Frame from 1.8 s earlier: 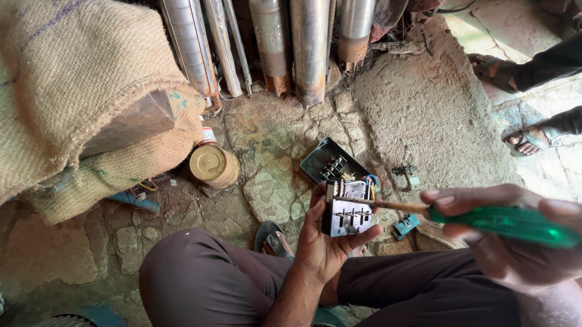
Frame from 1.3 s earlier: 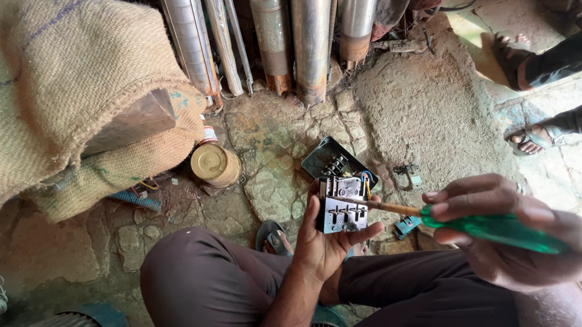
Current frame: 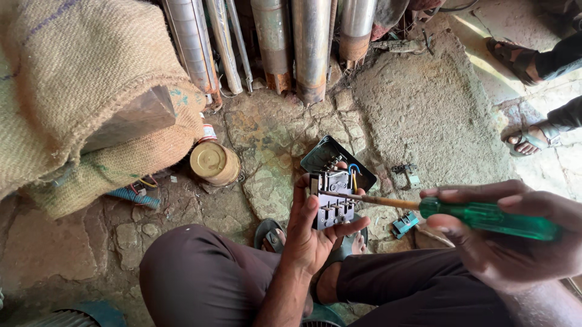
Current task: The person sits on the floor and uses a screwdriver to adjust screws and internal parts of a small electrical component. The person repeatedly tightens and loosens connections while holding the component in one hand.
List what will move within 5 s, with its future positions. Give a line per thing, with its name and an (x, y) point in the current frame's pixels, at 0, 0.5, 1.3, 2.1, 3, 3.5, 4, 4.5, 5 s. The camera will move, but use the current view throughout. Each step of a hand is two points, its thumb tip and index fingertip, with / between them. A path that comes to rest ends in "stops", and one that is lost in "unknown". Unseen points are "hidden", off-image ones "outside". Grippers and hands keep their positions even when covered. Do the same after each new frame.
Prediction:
green-handled screwdriver: (427, 208) (414, 218) (407, 223) (398, 227) (401, 219) stops
black electrical switch block with wires: (333, 199) (320, 197) (315, 198) (305, 195) stops
left hand: (314, 198)/(317, 170) (296, 198)/(303, 158) (281, 190)/(303, 173) (284, 194)/(300, 175) (281, 195)/(296, 174) (284, 195)/(300, 172) (287, 195)/(298, 162) (289, 195)/(303, 165) (283, 196)/(305, 172)
right hand: (440, 214)/(439, 208) (441, 236)/(457, 222) (421, 243)/(411, 212) (421, 251)/(400, 221) (404, 238)/(398, 205) (410, 237)/(405, 209) (417, 239)/(408, 206) (421, 233)/(411, 199) (420, 232)/(411, 200)

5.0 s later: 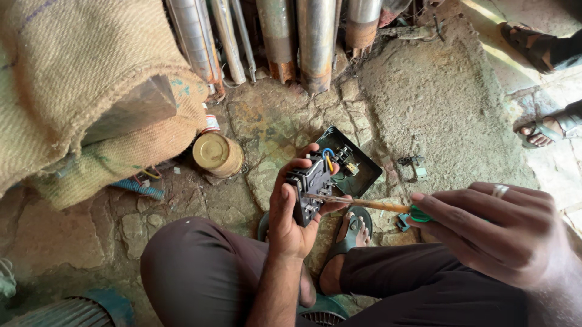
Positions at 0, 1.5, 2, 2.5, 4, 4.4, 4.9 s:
right hand: (425, 226)/(416, 193) (425, 228)/(419, 201) (423, 236)/(421, 207) (428, 233)/(423, 198) (422, 227)/(419, 198) (423, 228)/(417, 199) (412, 233)/(415, 201)

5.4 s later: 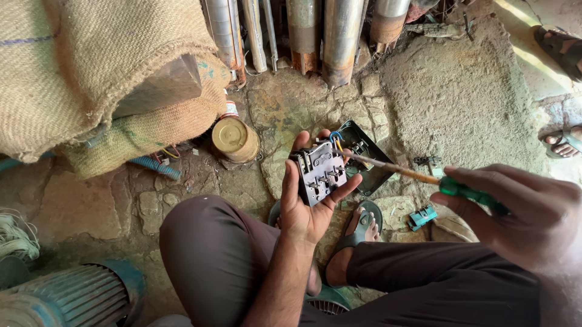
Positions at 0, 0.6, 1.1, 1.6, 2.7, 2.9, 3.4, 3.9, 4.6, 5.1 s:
green-handled screwdriver: (431, 180) (381, 183) (423, 145) (414, 144) (409, 150) (405, 149) (400, 158) (399, 156) stops
black electrical switch block with wires: (320, 173) (347, 185) (367, 157) (368, 160) (364, 162) (361, 165) (359, 172) stops
left hand: (287, 163)/(304, 134) (341, 179)/(329, 140) (340, 183)/(306, 137) (347, 190)/(315, 143) (341, 188)/(323, 145) (342, 194)/(324, 145) (346, 199)/(324, 142) (347, 198)/(318, 139) (348, 196)/(321, 141) (364, 192)/(337, 149)
right hand: (439, 202)/(447, 175) (386, 204)/(383, 190) (411, 182)/(400, 177) (410, 177)/(413, 187) (403, 186)/(393, 176) (402, 189)/(391, 172) (398, 198)/(389, 179) (400, 198)/(388, 180) (395, 199)/(388, 182) (388, 200)/(383, 178)

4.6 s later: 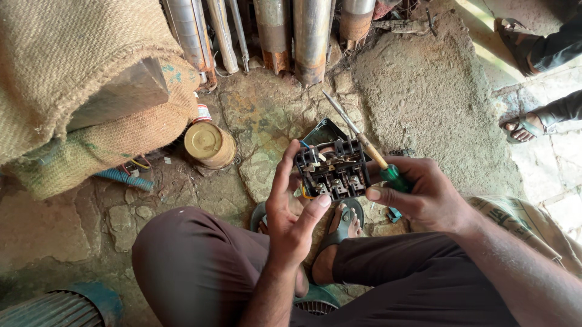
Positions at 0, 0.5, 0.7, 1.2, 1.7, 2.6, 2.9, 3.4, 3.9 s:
green-handled screwdriver: (372, 152) (370, 154) (369, 156) (369, 158) (368, 158) (378, 149) (427, 153) (413, 163) (412, 164)
black electrical switch block with wires: (333, 171) (332, 173) (330, 173) (330, 174) (329, 175) (331, 170) (309, 162) stops
left hand: (324, 198)/(295, 143) (341, 192)/(311, 150) (351, 199)/(330, 162) (355, 199)/(336, 167) (352, 197)/(336, 170) (336, 191)/(297, 151) (314, 181)/(275, 146) (311, 180)/(269, 147) (315, 181)/(276, 148)
right hand: (372, 197)/(365, 179) (366, 197)/(360, 175) (364, 199)/(360, 174) (366, 203)/(360, 182) (367, 204)/(361, 180) (386, 187)/(376, 170) (430, 173)/(430, 149) (419, 176)/(426, 151) (419, 177)/(425, 153)

